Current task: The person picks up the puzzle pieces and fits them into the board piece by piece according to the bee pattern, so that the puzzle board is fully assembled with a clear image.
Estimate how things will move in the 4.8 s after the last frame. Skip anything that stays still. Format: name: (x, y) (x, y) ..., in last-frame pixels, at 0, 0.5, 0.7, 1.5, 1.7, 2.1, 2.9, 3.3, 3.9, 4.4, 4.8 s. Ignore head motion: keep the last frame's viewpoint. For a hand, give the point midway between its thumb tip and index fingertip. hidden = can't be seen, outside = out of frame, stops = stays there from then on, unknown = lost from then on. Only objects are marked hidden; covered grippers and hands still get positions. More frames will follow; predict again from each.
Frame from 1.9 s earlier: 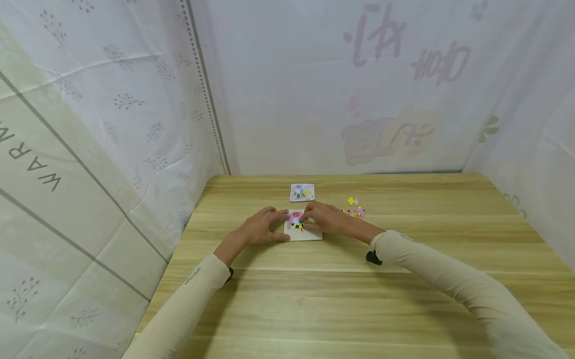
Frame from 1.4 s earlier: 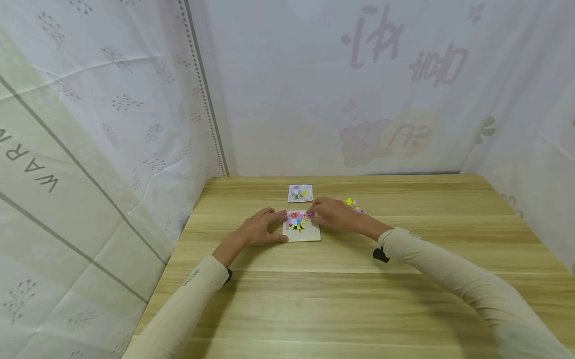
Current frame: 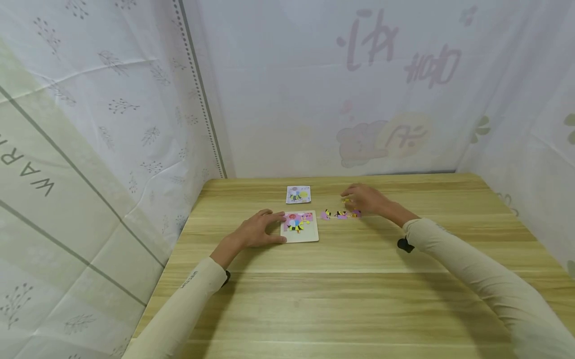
yellow puzzle piece: (346, 200) (346, 203) (341, 203) (323, 212) (319, 214) (311, 220) (304, 225) stops
right hand: (338, 202) (343, 204) (339, 205) (322, 213) (318, 216) (309, 221) (301, 228) stops

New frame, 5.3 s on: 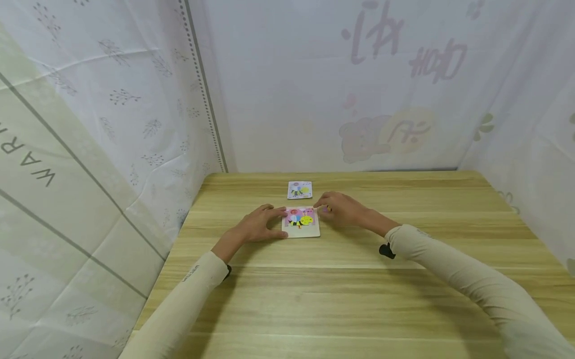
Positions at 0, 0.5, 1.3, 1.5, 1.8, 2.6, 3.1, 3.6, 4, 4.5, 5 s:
pink puzzle piece with bee tail: hidden (326, 211) (321, 212) (317, 213) (311, 216) (296, 222) (290, 227) stops
right hand: (312, 212) (321, 211) (314, 215) (310, 216) (304, 218) (290, 227) (285, 231) (282, 233) (283, 233) (283, 233) (299, 227)

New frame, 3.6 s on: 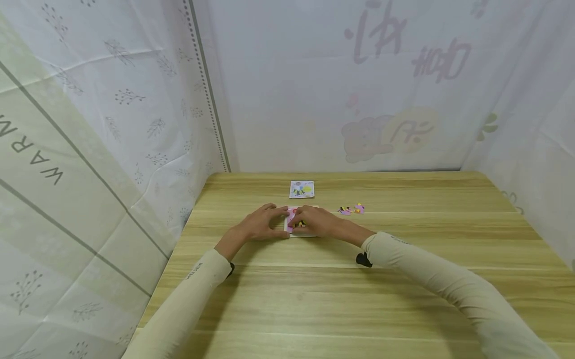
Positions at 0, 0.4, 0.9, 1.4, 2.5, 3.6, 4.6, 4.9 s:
pink puzzle piece with black stripes: (344, 210) (344, 210) (344, 210) (344, 210) (344, 210) (322, 216) (303, 228) (302, 229)
right hand: (285, 232) (285, 232) (285, 233) (301, 226) (337, 212) (316, 218) (297, 230) (295, 231)

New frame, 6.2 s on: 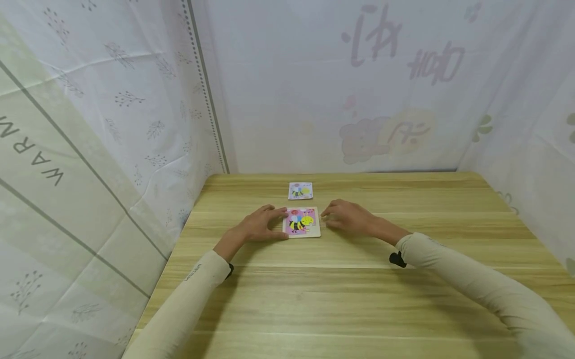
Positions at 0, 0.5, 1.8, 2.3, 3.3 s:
pink puzzle piece with orange spot: hidden hidden (347, 212) (333, 220) (312, 229)
right hand: (319, 222) (342, 214) (340, 215) (326, 222) (306, 232)

